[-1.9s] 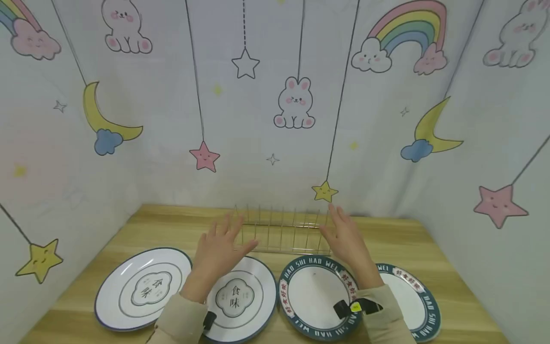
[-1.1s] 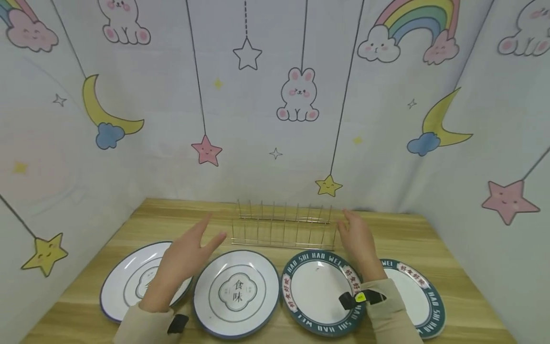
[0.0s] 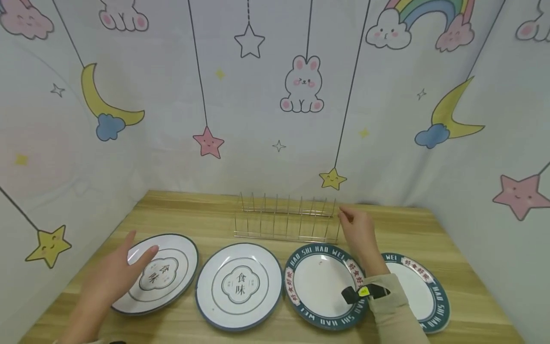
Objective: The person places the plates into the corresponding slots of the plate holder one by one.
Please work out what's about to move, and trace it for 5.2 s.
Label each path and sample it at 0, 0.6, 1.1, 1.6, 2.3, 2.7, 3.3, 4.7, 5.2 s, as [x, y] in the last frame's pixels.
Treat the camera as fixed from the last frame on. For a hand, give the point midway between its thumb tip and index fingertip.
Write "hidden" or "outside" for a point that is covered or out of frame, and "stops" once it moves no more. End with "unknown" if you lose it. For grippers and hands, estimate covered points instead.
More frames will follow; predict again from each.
white plate with thin blue rim and Chinese characters: [154, 273] [154, 273] [154, 273] [154, 273] [153, 272] [154, 270] [145, 264] [161, 214] [181, 201]
left hand: [142, 236] [124, 250] [122, 267] [120, 281] [122, 277] [120, 269] [105, 265] [123, 217] [145, 204]

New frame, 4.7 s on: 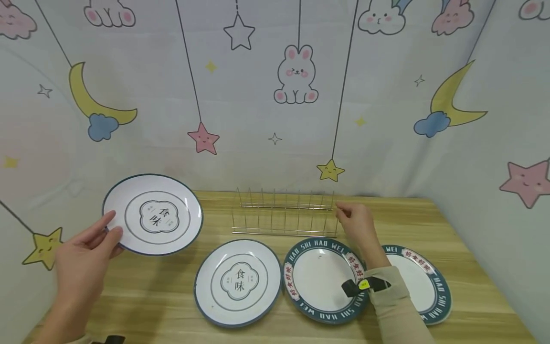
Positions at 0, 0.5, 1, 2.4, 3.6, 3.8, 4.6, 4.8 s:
white plate with thin blue rim and Chinese characters: [154, 214] [172, 200] [191, 191] [221, 188] [233, 187] [236, 197] stops
left hand: [117, 218] [138, 204] [160, 193] [200, 186] [221, 185] [225, 187] [232, 190] [231, 191]

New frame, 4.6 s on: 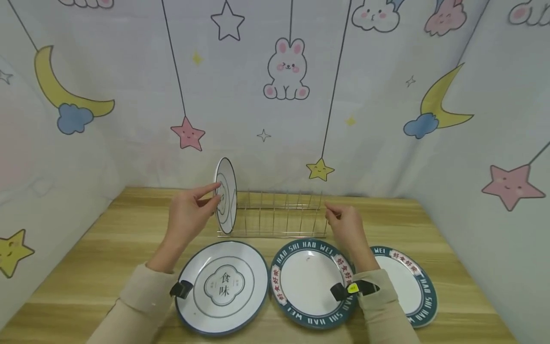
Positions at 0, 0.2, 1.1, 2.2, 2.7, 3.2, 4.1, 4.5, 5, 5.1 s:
left hand: [218, 190] [217, 191] [196, 209] [174, 249] [173, 258] [178, 266] [185, 273] [189, 274] stops

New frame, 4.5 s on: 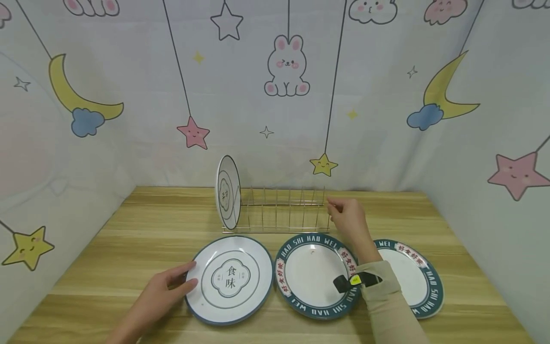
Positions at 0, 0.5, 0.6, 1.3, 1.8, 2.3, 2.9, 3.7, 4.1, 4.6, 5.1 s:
white plate with thin blue rim and Chinese characters: [229, 279] [229, 279] [228, 279] [227, 278] [218, 276] [207, 274] [200, 274] [195, 246] [202, 233] [206, 217] [210, 206]
left hand: [196, 268] [198, 269] [198, 269] [194, 264] [185, 259] [171, 256] [163, 252] [155, 223] [161, 209] [164, 187] [172, 175]

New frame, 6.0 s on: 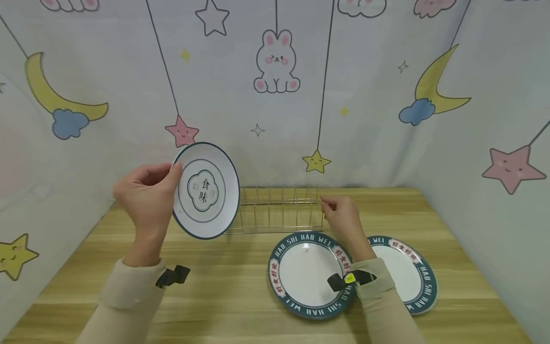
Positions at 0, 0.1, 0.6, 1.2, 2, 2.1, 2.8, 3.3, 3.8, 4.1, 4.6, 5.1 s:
white plate with thin blue rim and Chinese characters: [205, 190] [208, 189] [215, 186] [225, 191] [234, 191] stops
left hand: [173, 164] [179, 164] [191, 163] [207, 172] [222, 180] [223, 181] [224, 191] [219, 197] [218, 203] [221, 207] [228, 217] [239, 226]

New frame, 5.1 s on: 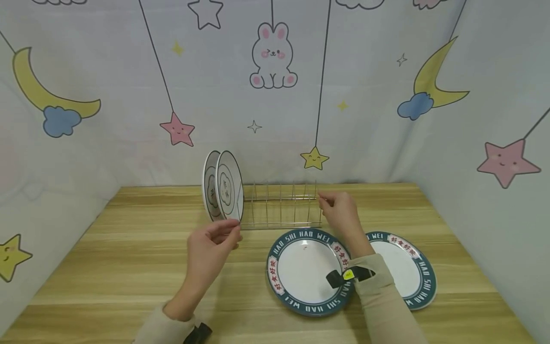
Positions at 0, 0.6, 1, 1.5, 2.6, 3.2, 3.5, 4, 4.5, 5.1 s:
plate with wide teal lettered rim: [309, 271] [309, 271] [309, 271] [309, 271] [310, 271] [310, 272] [309, 272] [296, 267] [290, 265] [282, 257]
left hand: [236, 225] [252, 236] [256, 241] [260, 246] [271, 257] [275, 262] [275, 262] [266, 252] [257, 243] [250, 236]

